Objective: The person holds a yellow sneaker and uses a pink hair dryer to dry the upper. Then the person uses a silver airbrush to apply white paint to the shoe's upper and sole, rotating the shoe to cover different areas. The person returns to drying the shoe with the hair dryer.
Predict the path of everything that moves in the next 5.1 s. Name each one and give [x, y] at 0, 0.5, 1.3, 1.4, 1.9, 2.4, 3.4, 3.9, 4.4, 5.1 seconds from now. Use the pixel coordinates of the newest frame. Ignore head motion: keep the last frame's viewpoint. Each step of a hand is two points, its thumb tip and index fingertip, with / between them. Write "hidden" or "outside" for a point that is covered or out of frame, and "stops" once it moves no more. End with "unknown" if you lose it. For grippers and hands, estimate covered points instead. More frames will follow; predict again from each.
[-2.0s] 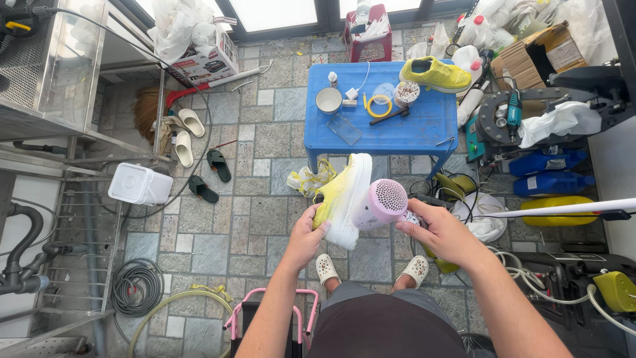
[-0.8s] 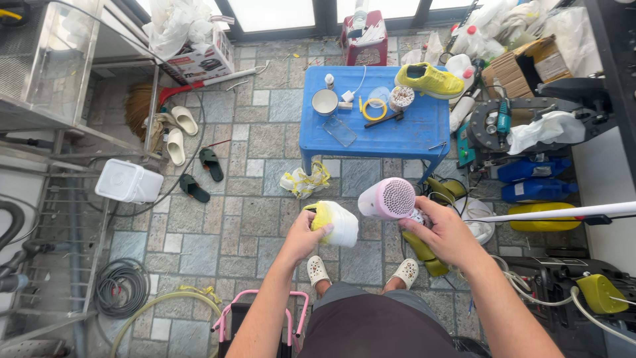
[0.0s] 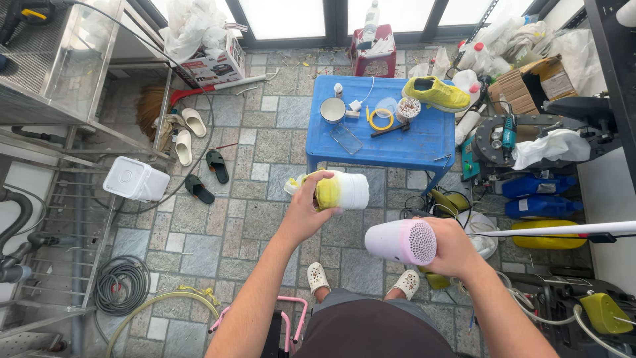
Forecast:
yellow sneaker with white sole: [340, 190] [322, 187] [320, 186] [320, 184] [315, 174] [314, 166] [319, 185] [333, 199] [326, 196] [303, 195]
pink hair dryer: [401, 242] [397, 193] [363, 253] [368, 244] [367, 259] [382, 240] [385, 244] [385, 216] [368, 227] [367, 199]
left hand: [341, 212]/[330, 175] [329, 159]/[311, 135] [314, 138]/[304, 132] [311, 135]/[305, 132] [291, 129]/[290, 131] [274, 131]/[283, 132] [306, 154]/[289, 142] [330, 165]/[318, 148] [324, 161]/[314, 144] [297, 157]/[290, 142]
right hand: [405, 256]/[402, 232] [403, 210]/[404, 191] [376, 270]/[366, 244] [377, 257]/[374, 236] [383, 267]/[380, 249] [402, 248]/[395, 229] [408, 249]/[396, 230] [403, 230]/[399, 210] [385, 242]/[385, 221] [333, 214]/[340, 203]

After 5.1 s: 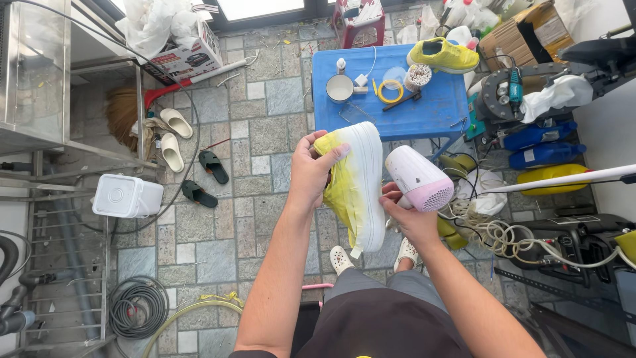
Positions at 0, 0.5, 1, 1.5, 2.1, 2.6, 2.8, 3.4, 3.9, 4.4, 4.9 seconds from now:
yellow sneaker with white sole: [354, 187] [353, 185] [340, 180] [329, 165] [334, 166] [343, 195] [336, 195] [351, 211] [301, 218] [284, 247] [290, 227]
pink hair dryer: [418, 180] [434, 172] [416, 188] [405, 220] [426, 162] [418, 142] [410, 132] [404, 108] [440, 153] [479, 145] [543, 157]
left hand: [344, 147]/[326, 132] [341, 148]/[324, 134] [340, 153]/[321, 134] [308, 125]/[302, 125] [335, 193]/[329, 164] [333, 260]/[343, 252] [328, 258]/[332, 255] [334, 273]/[334, 268] [305, 246]/[295, 229] [266, 227]/[257, 242] [284, 230]/[270, 246]
right hand: [383, 202]/[388, 188] [403, 200]/[404, 185] [415, 218]/[408, 194] [418, 242]/[408, 215] [443, 186]/[434, 181] [436, 161]/[432, 154] [425, 151]/[423, 141] [413, 132]/[424, 124] [443, 180]/[449, 164] [450, 172]/[457, 157] [486, 167]/[510, 156]

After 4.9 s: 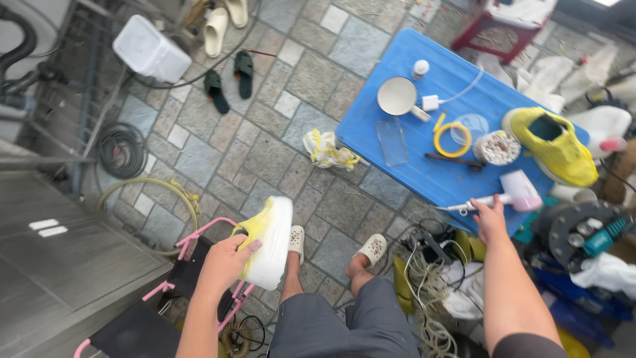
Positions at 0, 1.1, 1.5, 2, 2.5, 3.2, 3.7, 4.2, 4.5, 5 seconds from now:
yellow sneaker with white sole: [266, 241] [338, 225] [365, 208] [363, 213] [364, 220] [359, 213] [376, 202] [430, 186] [457, 188] [470, 181]
pink hair dryer: [517, 193] [440, 114] stops
left hand: [259, 243]/[245, 257] [330, 280]/[313, 261] [327, 273]/[313, 254] [338, 262]/[316, 250] [338, 229]/[330, 221] [333, 178]/[316, 188] [359, 157]/[352, 173] [424, 155]/[415, 166] [456, 157]/[444, 164] [467, 153]/[455, 161]
right hand: [471, 199]/[497, 191] [374, 257]/[357, 227] [388, 249]/[378, 220] [386, 220]/[368, 213] [389, 225]/[375, 207] [382, 234]/[376, 218] [430, 235]/[425, 217] [630, 312]/outside outside/[630, 306] outside

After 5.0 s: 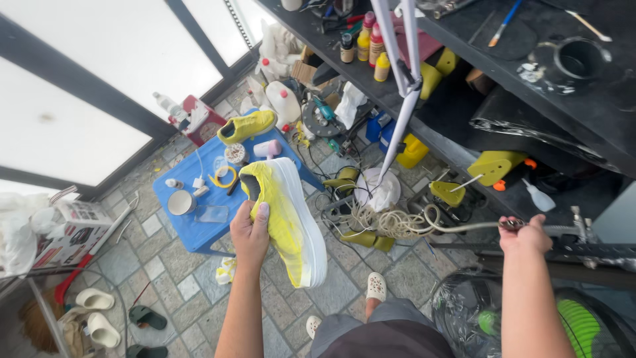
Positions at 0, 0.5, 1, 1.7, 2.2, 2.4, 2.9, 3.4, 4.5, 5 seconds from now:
yellow sneaker with white sole: [286, 221] [262, 234] [236, 245] [215, 277] [202, 288] [208, 300] [242, 303] [237, 276] [248, 303] [248, 301]
silver airbrush with paint cup: [578, 233] [556, 228] [485, 260] [173, 351] [155, 347] [195, 311] [199, 315] [191, 332] [191, 324] [194, 324]
left hand: [264, 204]/[265, 213] [226, 226]/[234, 223] [197, 240]/[210, 234] [174, 265]/[189, 263] [171, 280]/[177, 288] [159, 292]/[177, 288] [202, 302]/[200, 281] [220, 303]/[212, 279] [234, 298]/[223, 296] [236, 295]/[225, 290]
right hand: [543, 214]/[527, 217] [583, 202]/[583, 208] [539, 229]/[540, 232] [365, 271]/[355, 243] [297, 275]/[300, 275] [276, 262]/[269, 262] [288, 260]/[283, 265] [292, 268]/[285, 271] [292, 258]/[278, 259] [295, 258]/[281, 259]

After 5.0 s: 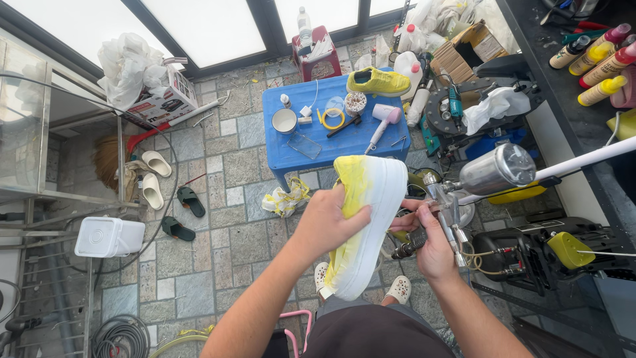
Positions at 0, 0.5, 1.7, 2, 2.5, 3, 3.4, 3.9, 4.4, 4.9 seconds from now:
yellow sneaker with white sole: [364, 224] [365, 221] [270, 214] [262, 215] [252, 226] [263, 232] [249, 207] [247, 199] stops
silver airbrush with paint cup: [455, 202] [458, 196] [407, 232] [389, 231] [375, 234] [380, 228] [364, 217] [337, 222] [338, 247] [334, 232]
left hand: [369, 211]/[350, 203] [354, 216]/[354, 186] [255, 174]/[239, 170] [247, 210]/[229, 202] [239, 220]/[227, 203] [245, 227]/[249, 206] [232, 191]/[212, 178] [230, 187]/[208, 172] [229, 187]/[207, 173] [233, 189]/[207, 183]
right hand: [426, 206]/[404, 202] [429, 198]/[404, 191] [397, 253]/[401, 252] [384, 254]/[392, 254] [368, 256]/[379, 259] [375, 254]/[383, 254] [358, 239]/[372, 238] [337, 245]/[347, 241] [343, 278]/[351, 273] [337, 260]/[344, 256]

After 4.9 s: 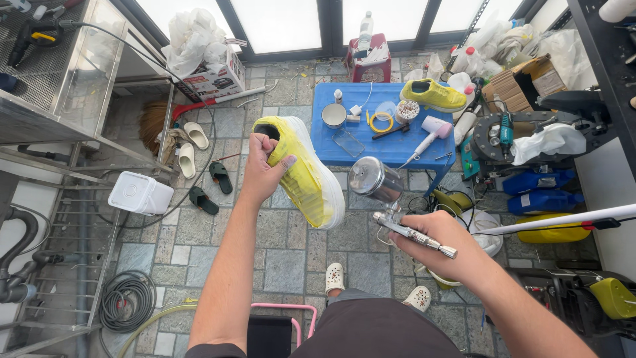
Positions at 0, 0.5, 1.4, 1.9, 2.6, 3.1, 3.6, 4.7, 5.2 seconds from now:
yellow sneaker with white sole: [302, 172] [302, 171] [298, 176] [292, 170] [297, 174] [290, 171] [295, 180] [300, 192] [295, 181]
silver airbrush with paint cup: [393, 213] [385, 221] [388, 213] [393, 222] [396, 216] [392, 228] [385, 210] [380, 211] [378, 221]
left hand: [293, 157]/[270, 146] [294, 157]/[272, 148] [302, 186]/[276, 192] [296, 183]/[270, 190] [302, 186]/[274, 191] [294, 184]/[265, 188] [295, 188]/[266, 188] [284, 174]/[262, 168] [278, 157]/[258, 160]
right hand: [392, 240]/[398, 239] [384, 245]/[389, 247] [380, 235]/[391, 247] [388, 246]/[397, 255] [383, 235]/[395, 247] [387, 250]/[400, 260] [378, 230]/[388, 232] [384, 236]/[396, 239] [383, 249]/[392, 248]

